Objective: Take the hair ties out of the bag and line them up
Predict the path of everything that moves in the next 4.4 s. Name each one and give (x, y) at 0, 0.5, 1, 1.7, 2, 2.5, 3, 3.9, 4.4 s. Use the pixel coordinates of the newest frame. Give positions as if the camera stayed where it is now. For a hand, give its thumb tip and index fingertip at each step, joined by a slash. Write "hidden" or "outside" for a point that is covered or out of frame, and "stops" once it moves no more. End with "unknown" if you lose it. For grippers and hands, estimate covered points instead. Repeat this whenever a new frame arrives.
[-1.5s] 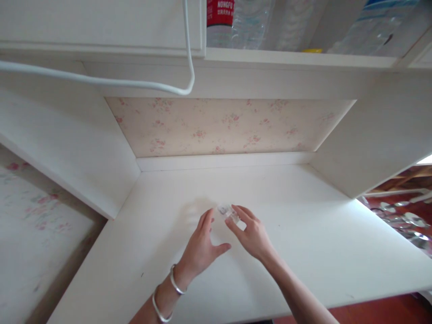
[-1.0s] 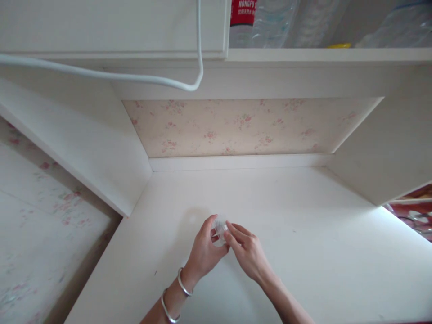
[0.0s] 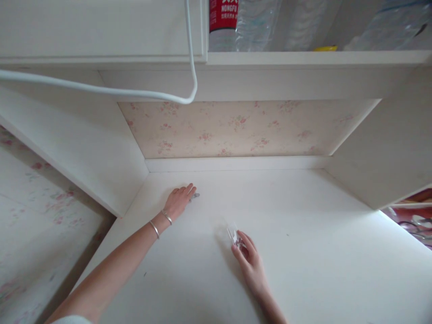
small clear plastic bag: (234, 237) (233, 235) (206, 227) (204, 234) (204, 241) (213, 247) (217, 240) (283, 199) (285, 202)
left hand: (184, 197)/(196, 189) (187, 205)/(185, 187) (212, 239)/(200, 217) (212, 248)/(200, 222) (198, 230)/(202, 226) (208, 233)/(211, 230) (217, 244)/(211, 225) (219, 254)/(221, 255) (220, 256)/(223, 258)
right hand: (235, 247)/(236, 233) (233, 245)/(233, 231) (210, 238)/(214, 218) (206, 244)/(212, 225) (219, 232)/(218, 224) (223, 234)/(221, 228) (229, 243)/(228, 230) (292, 202)/(291, 198) unknown

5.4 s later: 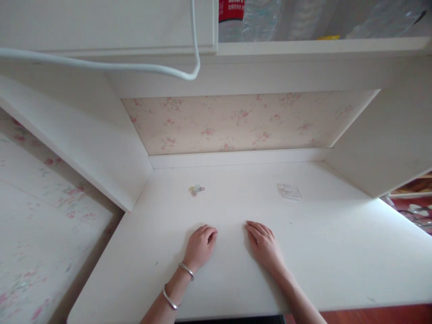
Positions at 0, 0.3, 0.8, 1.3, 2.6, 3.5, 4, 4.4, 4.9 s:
bunch of colored hair ties: (196, 190) (196, 190) (196, 190) (196, 190) (221, 209) (223, 216) (222, 215) (220, 213) (215, 211)
left hand: (215, 234)/(219, 235) (215, 234)/(219, 235) (214, 230)/(217, 231) (216, 226)/(220, 222) (221, 209)/(226, 205) (217, 220)/(223, 218) (209, 219)/(219, 214) (209, 215)/(212, 213) (207, 221)/(212, 216)
right hand: (250, 232)/(244, 226) (250, 232)/(244, 226) (246, 234)/(241, 229) (194, 286)/(188, 267) (238, 252)/(234, 252) unknown

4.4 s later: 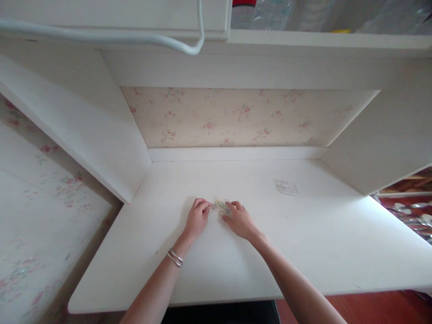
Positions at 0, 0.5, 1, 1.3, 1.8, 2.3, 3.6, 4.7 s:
left hand: (208, 207)/(212, 206) (207, 213)/(211, 208) (208, 215)/(213, 210) (209, 214)/(214, 208) (219, 208)/(223, 204) (222, 224)/(227, 223) (206, 218)/(208, 219) (229, 204)/(229, 206)
right hand: (225, 214)/(224, 203) (222, 203)/(217, 202) (217, 207)/(210, 206) (234, 203)/(228, 200) (237, 213)/(232, 209) (236, 214)/(232, 215) (241, 218)/(240, 221) (248, 222)/(244, 224)

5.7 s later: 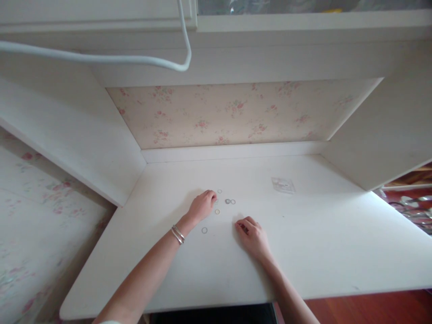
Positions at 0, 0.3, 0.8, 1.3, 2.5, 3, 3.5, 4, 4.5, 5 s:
dark green hair tie: (215, 199) (218, 202) (208, 215) (204, 229) stops
dark green hair tie: hidden hidden hidden hidden hidden hidden (226, 207) (203, 230) stops
left hand: (215, 199)/(217, 199) (217, 199)/(219, 199) (207, 212)/(210, 212) (203, 226)/(205, 230) (197, 224)/(200, 227) (197, 225)/(200, 228) (196, 223)/(199, 225) (194, 220)/(197, 222) (200, 219)/(203, 221) (227, 202)/(227, 202)
right hand: (239, 224)/(236, 226) (238, 225)/(236, 227) (237, 225)/(236, 227) (236, 224)/(235, 227) (228, 200)/(228, 203) (229, 201)/(228, 200) (225, 207)/(225, 210) (205, 232)/(203, 236) (226, 231)/(223, 233) (234, 232)/(231, 235)

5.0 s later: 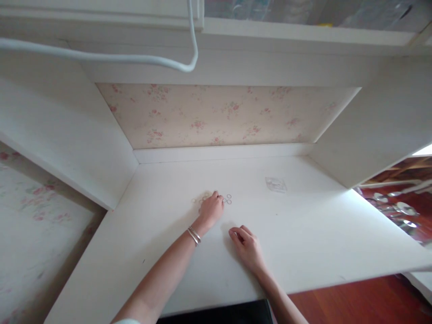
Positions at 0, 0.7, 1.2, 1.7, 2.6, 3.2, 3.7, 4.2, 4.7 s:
dark green hair tie: (223, 200) (225, 198) (206, 208) (202, 231) (203, 235) hidden hidden (202, 235) (202, 235)
left hand: (224, 202)/(224, 203) (229, 202)/(227, 204) (208, 206)/(209, 209) (199, 227)/(200, 232) (205, 238)/(205, 233) (204, 238)/(204, 238) (203, 238)/(204, 238) (195, 235)/(197, 236) (187, 227)/(189, 227)
right hand: (233, 232)/(229, 234) (233, 232)/(228, 236) (231, 233)/(227, 236) (229, 233)/(225, 237) (229, 233)/(225, 236) (228, 234)/(225, 237) (228, 235)/(225, 237) (228, 235)/(225, 238) (210, 223)/(208, 225)

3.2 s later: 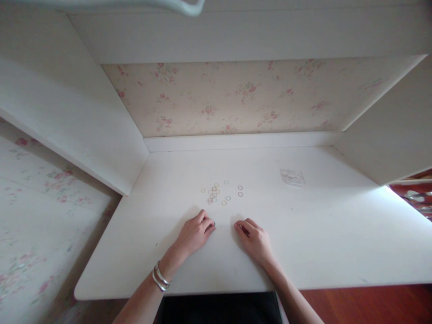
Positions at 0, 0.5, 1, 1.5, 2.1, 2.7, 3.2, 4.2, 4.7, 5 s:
pale mauve hair tie: hidden hidden hidden hidden (212, 202) (221, 222) stops
pale mauve hair tie: hidden hidden hidden hidden hidden hidden (209, 202) (212, 208) (221, 223) (219, 223)
left hand: (214, 227)/(213, 227) (213, 228)/(214, 228) (205, 224)/(207, 225) (197, 216)/(198, 216) (197, 216)/(199, 216) (197, 218)/(199, 218) (198, 218)/(200, 218) (212, 210)/(213, 212) (221, 224)/(223, 227) (207, 213)/(208, 213)
right hand: (239, 225)/(235, 228) (239, 226)/(235, 228) (238, 227)/(235, 229) (220, 213)/(218, 215) (212, 204)/(211, 206) (224, 224)/(220, 224) (225, 226)/(221, 226) (250, 224)/(245, 223) stops

